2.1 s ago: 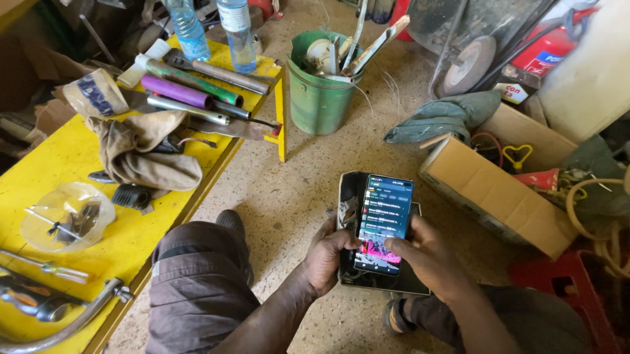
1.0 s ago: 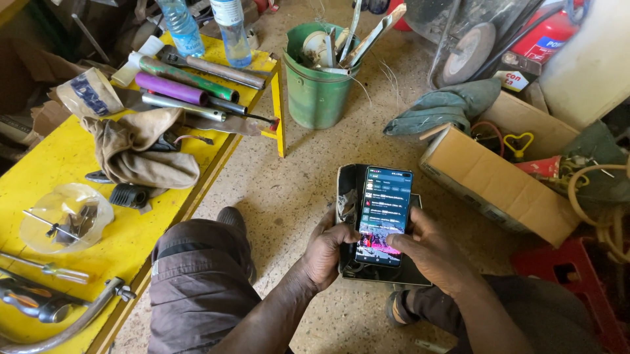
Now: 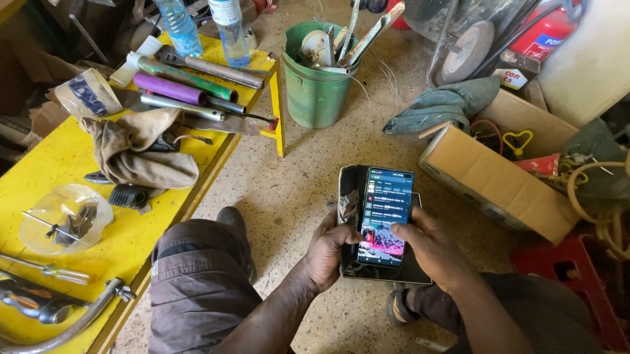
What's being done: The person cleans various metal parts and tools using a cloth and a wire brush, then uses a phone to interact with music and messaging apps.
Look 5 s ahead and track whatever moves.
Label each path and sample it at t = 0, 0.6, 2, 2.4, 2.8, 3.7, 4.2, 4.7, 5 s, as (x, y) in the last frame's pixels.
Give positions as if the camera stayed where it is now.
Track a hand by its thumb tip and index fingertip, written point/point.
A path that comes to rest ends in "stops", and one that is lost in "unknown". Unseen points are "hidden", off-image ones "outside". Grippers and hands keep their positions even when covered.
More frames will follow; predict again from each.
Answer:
right hand: (394, 225)/(383, 219) (382, 238)/(381, 223) (381, 242)/(381, 223) (386, 239)/(387, 223) (385, 234)/(386, 222) (399, 223)/(389, 220) (398, 222)/(388, 220) (402, 216)/(391, 215) (401, 214)/(393, 211)

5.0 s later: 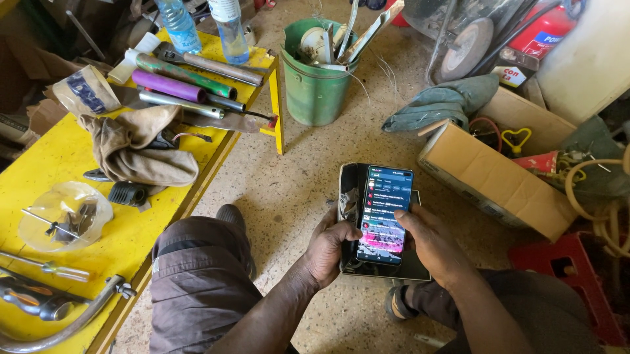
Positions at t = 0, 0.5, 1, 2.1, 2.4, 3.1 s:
right hand: (401, 210)/(393, 207) (394, 216)/(388, 212) (387, 232)/(384, 219) (392, 234)/(383, 215) (390, 233)/(382, 215) (390, 225)/(380, 214)

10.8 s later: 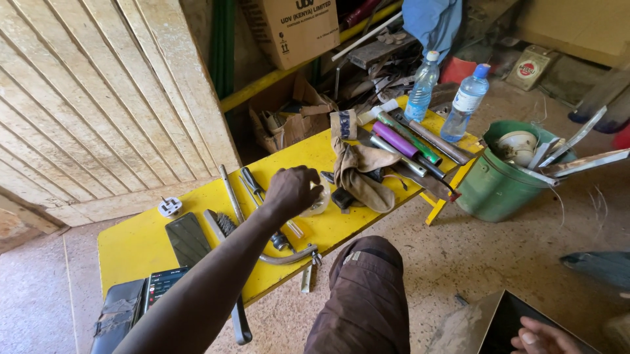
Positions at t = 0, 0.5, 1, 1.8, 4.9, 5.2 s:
tan cleaning cloth: (361, 172) (361, 172) (361, 172) (357, 169) hidden (586, 318)
small black ribbed part: (342, 199) (343, 189) (344, 177) (304, 190) (302, 174) (302, 174)
black part with wire lead: (376, 175) (376, 175) (376, 175) hidden (374, 174) (393, 165)
left hand: (321, 184)/(318, 184) (351, 212)/(346, 186) (352, 188)/(338, 173) (321, 200)/(303, 187) (373, 177)/(375, 163) (399, 182)/(394, 163)

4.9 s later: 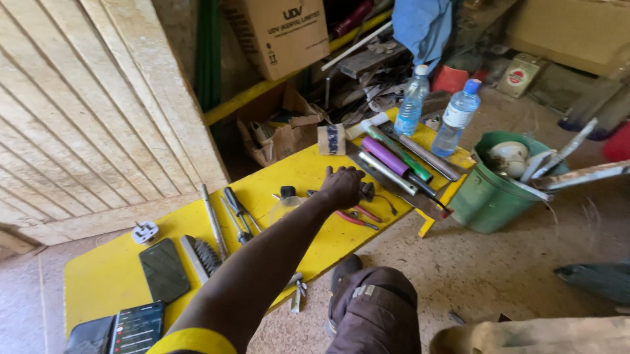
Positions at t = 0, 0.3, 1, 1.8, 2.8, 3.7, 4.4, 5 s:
tan cleaning cloth: hidden outside outside outside (311, 255) (324, 260) (305, 255) (304, 263)
black part with wire lead: (362, 190) (381, 183) outside outside (241, 207) hidden hidden hidden
left hand: (361, 193)/(363, 178) (386, 201)/(382, 181) outside/(529, 353) outside (263, 212)/(256, 213) (276, 214)/(273, 206) stops

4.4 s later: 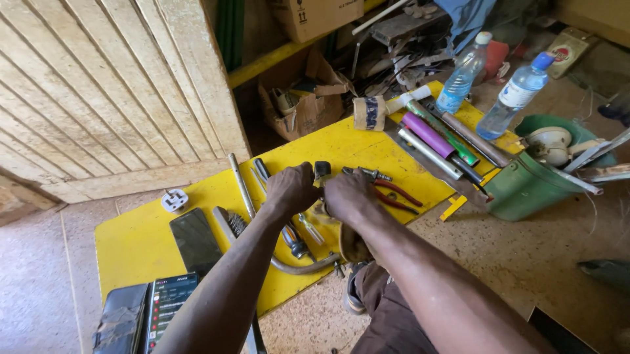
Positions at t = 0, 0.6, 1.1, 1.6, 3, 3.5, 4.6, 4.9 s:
tan cleaning cloth: (352, 241) (351, 249) (383, 237) (430, 239) outside outside outside outside
black part with wire lead: hidden hidden (291, 158) (376, 194) outside outside (546, 326) (569, 343)
left hand: (313, 193)/(307, 187) (312, 190)/(307, 186) (313, 149)/(300, 167) (368, 165)/(387, 176) outside/(585, 336) (595, 328)/(598, 347) (535, 287)/(548, 317) (580, 311)/(579, 325)
right hand: (333, 200)/(336, 210) (329, 205)/(332, 207) (358, 169)/(358, 168) (474, 155)/(457, 146) outside outside outside outside

